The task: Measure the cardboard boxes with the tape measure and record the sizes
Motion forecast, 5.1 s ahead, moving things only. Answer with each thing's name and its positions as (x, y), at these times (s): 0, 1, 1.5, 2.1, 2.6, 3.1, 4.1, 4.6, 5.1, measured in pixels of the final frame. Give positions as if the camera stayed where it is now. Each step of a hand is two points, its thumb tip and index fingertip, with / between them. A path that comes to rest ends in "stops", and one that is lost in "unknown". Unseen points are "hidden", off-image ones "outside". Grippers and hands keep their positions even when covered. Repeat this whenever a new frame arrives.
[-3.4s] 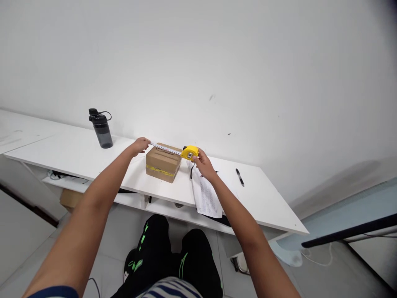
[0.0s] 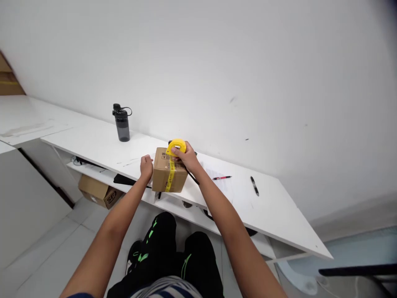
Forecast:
small cardboard box with yellow tape: (169, 171) (174, 173) (173, 167) (177, 169) (172, 157) stops
yellow tape measure: (177, 147) (171, 155) (206, 157) (168, 147) (214, 177) (217, 179) stops
red pen: (222, 177) (222, 177) (222, 177) (222, 177) (222, 177) (226, 162) (241, 181) stops
left hand: (149, 151)/(152, 154) (165, 163)/(161, 152) (164, 162)/(163, 153) (162, 155)/(150, 147) (213, 174)/(213, 179) (219, 177)/(211, 182) (219, 180)/(213, 173) stops
right hand: (172, 149)/(176, 146) (169, 163)/(172, 153) (204, 164)/(205, 157) (163, 153)/(167, 143) (226, 181)/(218, 178) (233, 170)/(229, 168) (230, 177)/(229, 184) (231, 178)/(231, 184) (233, 178)/(232, 185)

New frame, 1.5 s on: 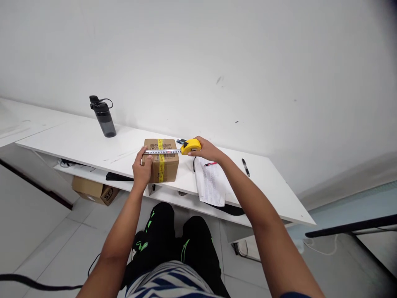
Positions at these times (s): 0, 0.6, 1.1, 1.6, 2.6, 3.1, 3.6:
small cardboard box with yellow tape: (161, 161) (165, 161) (159, 151) stops
yellow tape measure: (191, 147) (150, 141) (201, 165) (207, 167) stops
red pen: (211, 163) (211, 163) (211, 163) (215, 149) (230, 166) stops
left hand: (149, 157)/(147, 147) (145, 149)/(133, 142) (200, 163)/(201, 167) (208, 165)/(201, 171) (209, 168)/(203, 161) stops
right hand: (189, 154)/(191, 146) (145, 148)/(149, 137) (213, 168)/(206, 166) (222, 156)/(219, 155) (219, 164)/(219, 170) (221, 164)/(221, 170) (222, 163)/(222, 170)

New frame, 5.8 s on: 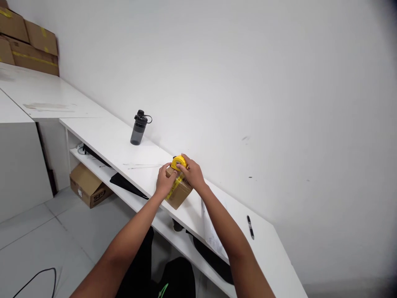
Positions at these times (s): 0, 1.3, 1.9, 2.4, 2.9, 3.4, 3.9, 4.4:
small cardboard box with yellow tape: (178, 188) (189, 192) (187, 193) (191, 191) (188, 191) (179, 192) (179, 196) (191, 194)
yellow tape measure: (179, 162) (191, 160) (192, 166) (219, 194) (197, 166) (202, 178) (183, 176) (208, 177)
left hand: (175, 172)/(171, 164) (179, 175)/(170, 168) (186, 172)/(185, 165) (187, 173)/(189, 169) (185, 173)/(185, 168) (166, 177)/(161, 181) (174, 186)/(169, 178) (175, 193)/(173, 182)
right hand: (179, 165)/(180, 155) (191, 161)/(193, 158) (192, 167)/(193, 158) (220, 199)/(221, 186) (197, 169)/(199, 158) (206, 180)/(205, 171) (185, 176)/(184, 165) (212, 181)/(214, 169)

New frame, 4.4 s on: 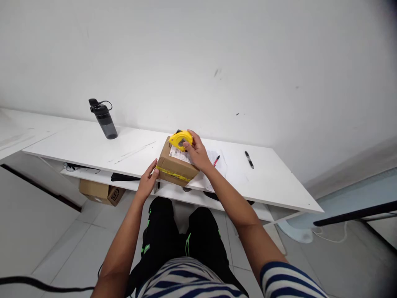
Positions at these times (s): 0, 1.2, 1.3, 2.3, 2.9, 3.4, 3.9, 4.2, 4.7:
small cardboard box with yellow tape: (177, 163) (185, 159) (185, 158) (183, 155) (184, 154) (184, 154) (184, 155) (183, 157) (181, 151)
yellow tape measure: (181, 140) (178, 140) (181, 140) (209, 142) (211, 141) (210, 140) (190, 137) (175, 136) (176, 137)
left hand: (158, 170)/(157, 160) (174, 153)/(167, 142) (174, 153)/(169, 142) (173, 153)/(168, 144) (173, 154)/(168, 144) (173, 153)/(168, 143) (173, 154)/(167, 144) (172, 154)/(167, 142) (182, 147)/(168, 132)
right hand: (184, 143)/(185, 130) (180, 142)/(173, 131) (184, 142)/(176, 131) (212, 151)/(208, 140) (204, 144)/(209, 141) (204, 143)/(209, 139) (183, 141)/(188, 134) (168, 137)/(174, 125) (190, 122)/(183, 123)

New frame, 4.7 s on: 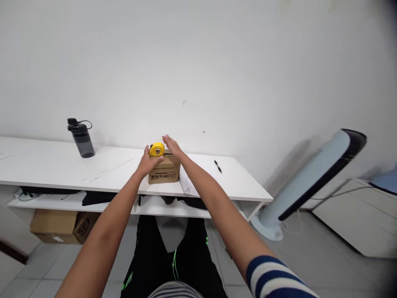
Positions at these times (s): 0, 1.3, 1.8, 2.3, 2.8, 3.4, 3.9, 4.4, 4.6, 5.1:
red pen: hidden (197, 170) (211, 167) stops
left hand: (162, 157)/(149, 145) (183, 159)/(185, 152) (197, 183)/(199, 179) stops
right hand: (167, 135)/(162, 138) (201, 169)/(199, 165) (205, 165)/(204, 164) (201, 165)/(200, 168) (200, 167)/(199, 169) stops

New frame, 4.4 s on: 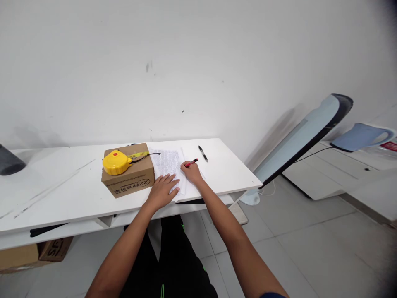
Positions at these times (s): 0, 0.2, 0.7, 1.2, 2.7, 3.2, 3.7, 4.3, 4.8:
small cardboard box with yellow tape: (128, 170) (128, 170) (128, 170) (128, 170) (135, 175) (128, 173) (132, 173) (139, 179) (136, 176)
yellow tape measure: (116, 162) (116, 162) (116, 162) (116, 162) (118, 151) (109, 147) (113, 149) (114, 155) (140, 158)
red pen: (190, 163) (191, 163) (191, 164) hidden (183, 172) stops
right hand: (182, 166)/(182, 169) (183, 166)/(182, 169) (183, 166)/(183, 170) (175, 167)/(170, 158) (113, 138)/(118, 137) (98, 153)/(111, 133) (102, 159)/(112, 140) (105, 165)/(112, 150) (134, 168)/(139, 155)

